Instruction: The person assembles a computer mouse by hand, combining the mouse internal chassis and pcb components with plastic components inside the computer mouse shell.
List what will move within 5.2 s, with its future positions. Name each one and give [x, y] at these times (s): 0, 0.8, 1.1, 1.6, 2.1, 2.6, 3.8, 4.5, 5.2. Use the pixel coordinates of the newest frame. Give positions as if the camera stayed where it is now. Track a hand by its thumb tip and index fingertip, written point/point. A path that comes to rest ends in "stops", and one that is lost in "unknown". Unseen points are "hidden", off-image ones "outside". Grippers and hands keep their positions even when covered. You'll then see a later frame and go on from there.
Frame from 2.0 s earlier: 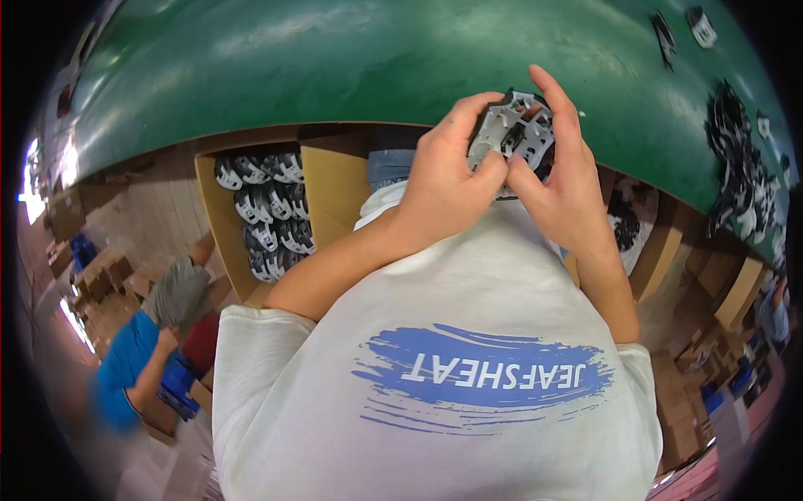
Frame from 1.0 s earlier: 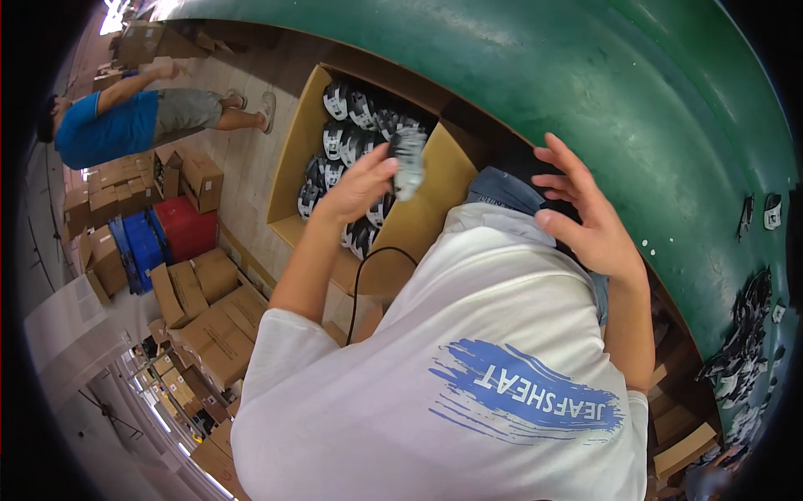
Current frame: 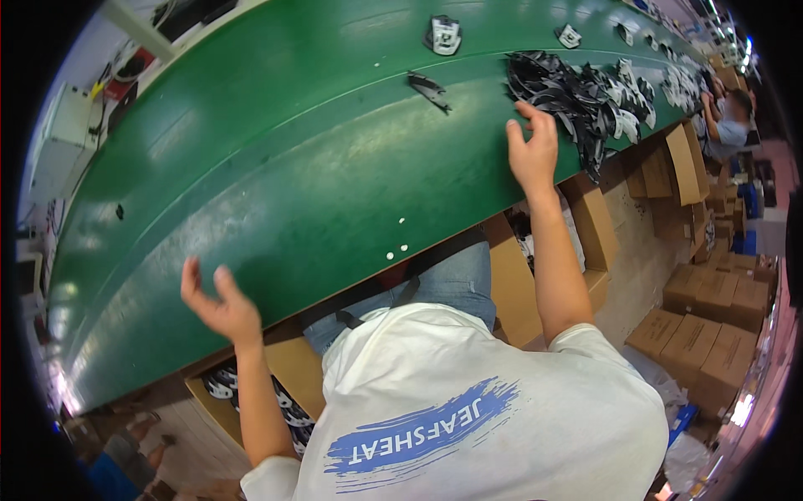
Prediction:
black and grey mouse shell: [443, 35] [421, 25] [302, 88] [298, 134] [358, 160] [315, 233] [413, 190] [419, 188] [426, 186]
curved black side panel: [429, 91] [429, 91] [429, 91] [433, 41] [452, 113] [469, 116] stops
left hand: [220, 269]/[194, 257] [437, 32]/[409, 13] [317, 87]/[293, 72] [321, 138]/[276, 109] [369, 178]/[343, 141] [325, 241]/[291, 207] [405, 215]/[396, 172] [407, 214]/[408, 171] [420, 208]/[421, 166]
right hand: [507, 123]/[516, 105] [500, 116]/[513, 97] [473, 104]/[477, 85] [436, 47]/[430, 35] [456, 115]/[454, 102] [480, 155]/[482, 138] [510, 216]/[526, 222] [490, 213]/[506, 209] [567, 233]/[564, 235]

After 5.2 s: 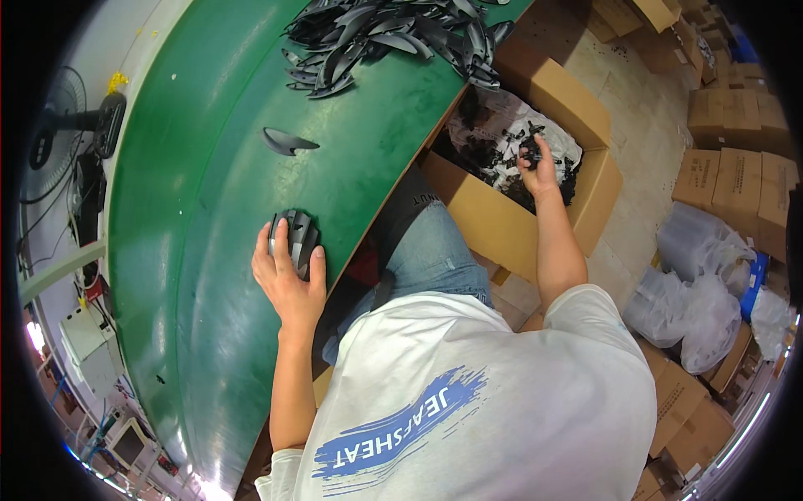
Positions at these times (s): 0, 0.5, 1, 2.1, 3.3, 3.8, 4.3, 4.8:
black and grey mouse shell: [294, 242] [268, 295] [240, 345] [242, 345] [232, 342] stops
handful of small black plastic parts: [531, 150] [467, 106] [255, 208] [264, 200] stops
left hand: [316, 249]/[283, 221] [290, 294]/[257, 275] [260, 336]/[228, 331] [259, 340]/[227, 338] [238, 159]/[234, 142] [218, 174]/[223, 163] stops
right hand: [537, 135]/[536, 139] [466, 77]/[439, 81] [250, 215]/[235, 183] [313, 147]/[303, 131] [467, 169]/[490, 157] [474, 165]/[508, 154] [458, 168]/[487, 145] [452, 161]/[460, 147]

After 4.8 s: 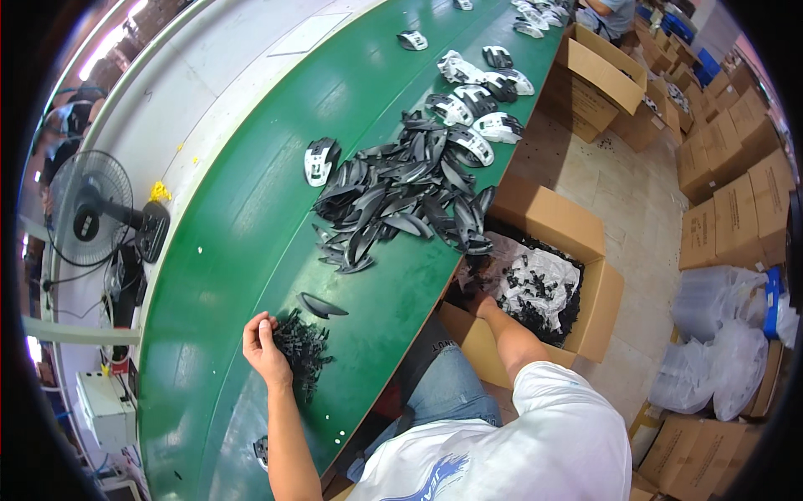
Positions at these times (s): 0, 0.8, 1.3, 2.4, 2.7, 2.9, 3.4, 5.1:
black and grey mouse shell: [263, 452] [263, 452] [263, 452] [256, 467] [258, 458] [259, 456] [274, 460] [284, 457]
handful of small black plastic parts: [301, 349] [301, 349] [301, 349] [297, 372] [296, 357] stops
handful of small black plastic parts: hidden [523, 294] [362, 333] hidden hidden hidden hidden hidden
small black plastic insert: hidden hidden hidden [293, 411] [293, 411] [293, 411] [285, 428] [286, 448]
left hand: [263, 320]/[266, 313] [256, 314]/[267, 303] [263, 427]/[234, 415] [257, 467]/[249, 450] [244, 462]/[247, 437] [244, 460]/[248, 435] [255, 463]/[261, 438] [262, 458]/[270, 436]
right hand: [460, 302]/[467, 287] [517, 277]/[519, 281] [348, 345]/[354, 338] [256, 376]/[241, 373] [260, 379]/[248, 368] [260, 386]/[247, 374] [272, 451]/[264, 444] [292, 470]/[289, 467]

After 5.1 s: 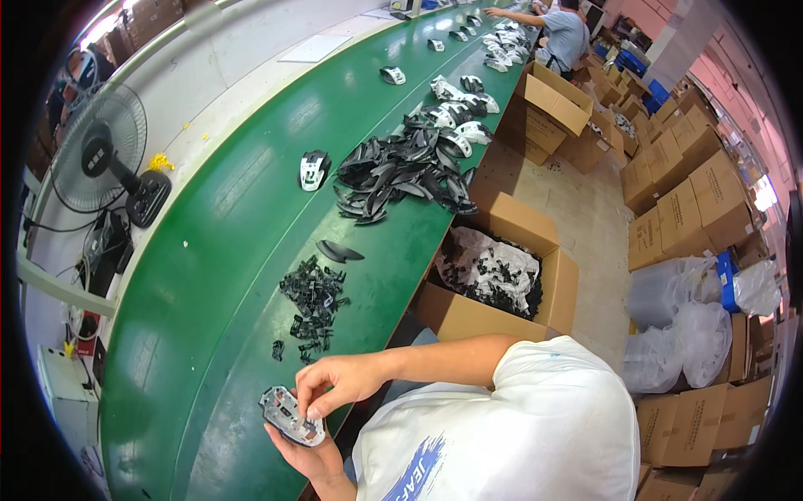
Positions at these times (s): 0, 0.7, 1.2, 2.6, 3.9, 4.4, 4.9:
black and grey mouse shell: [292, 416] [307, 406] [317, 404] [331, 398] [337, 392] [330, 382] [339, 449]
small black plastic insert: [299, 401] [312, 395] [323, 406] [328, 400] [330, 397] [328, 383] [337, 454]
left hand: [263, 423]/[274, 395] [274, 421]/[286, 388] [281, 416]/[293, 389] [327, 427]/[298, 398] [327, 418]/[307, 410] [334, 436]/[310, 412] [330, 493]/[322, 463]
right hand: [313, 416]/[307, 416] [314, 396]/[308, 392] [317, 403]/[306, 405] [326, 416]/[288, 376] [334, 412]/[289, 378] [336, 405]/[288, 374] [340, 466]/[293, 461]

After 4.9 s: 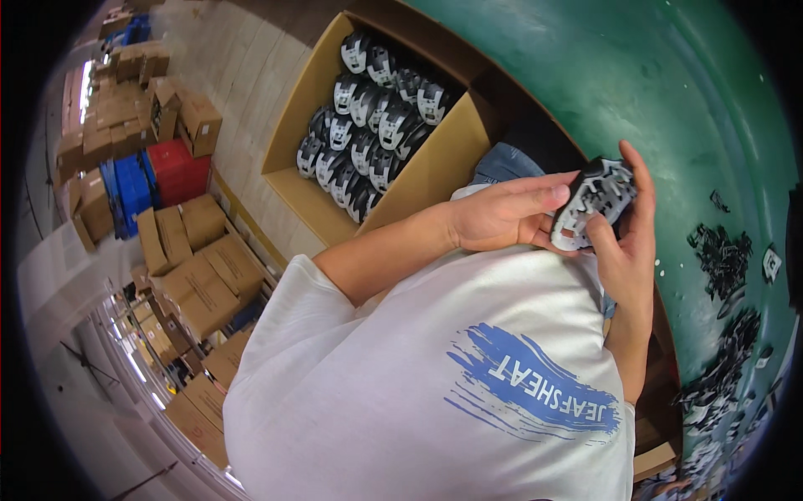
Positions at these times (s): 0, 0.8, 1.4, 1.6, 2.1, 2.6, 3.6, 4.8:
black and grey mouse shell: [592, 204] [405, 130] hidden hidden hidden hidden hidden hidden
black and grey mouse shell: [772, 263] [772, 263] [772, 263] [772, 263] [769, 242] [705, 168] [669, 231] [666, 247]
small black plastic insert: hidden hidden [695, 241] [692, 229] [694, 244] [704, 256] [686, 260] [669, 254]
left hand: [564, 188]/[596, 185] [414, 140]/[401, 112] [562, 44]/[570, 18] [733, 176]/[743, 164] [766, 243]/[779, 224] [694, 131]/[708, 151] [668, 207]/[676, 209] [665, 230]/[673, 236]
right hand: [598, 222]/[617, 149] [585, 247]/[603, 202] [689, 239]/[701, 243] [689, 239]/[695, 243] [687, 244]/[705, 242] [695, 261]/[710, 250] [682, 260]/[690, 256] [682, 252]/[675, 254]

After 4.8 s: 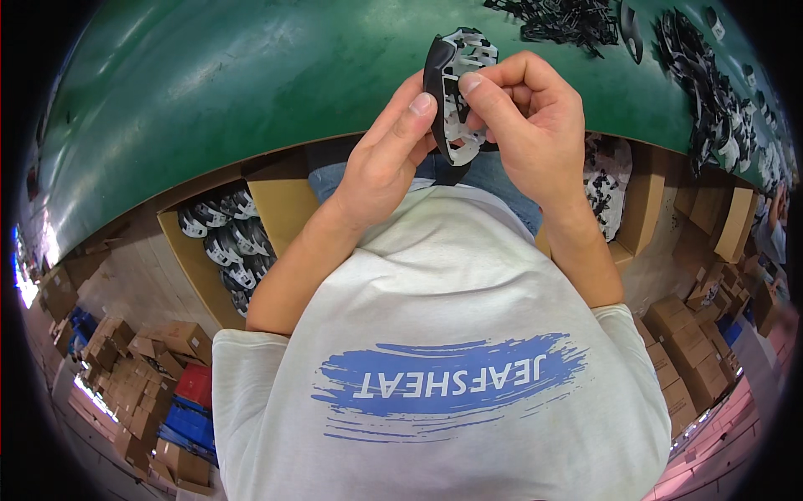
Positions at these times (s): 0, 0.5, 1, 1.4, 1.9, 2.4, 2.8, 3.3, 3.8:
black and grey mouse shell: [458, 96] [445, 101] [436, 112] [438, 116] [454, 120] [453, 121] [448, 130] [447, 138] [439, 139]
small black plastic insert: [462, 100] [447, 105] [435, 110] [439, 112] [453, 116] [455, 119] [450, 125] [449, 132] [439, 135]
left hand: [417, 95]/[459, 73] [456, 136]/[434, 65] [437, 134]/[424, 84] [437, 132]/[427, 87] [447, 134]/[447, 95] [432, 136]/[442, 108] [443, 145]/[432, 102] [439, 150]/[424, 105] [428, 154]/[414, 109]
right hand: [468, 81]/[472, 88] [455, 91]/[469, 97] [455, 117]/[460, 109] [463, 119]/[468, 112] [473, 110]/[483, 109] [468, 146]/[474, 66] [468, 144]/[472, 72] [463, 151]/[467, 82] [454, 149]/[452, 82]

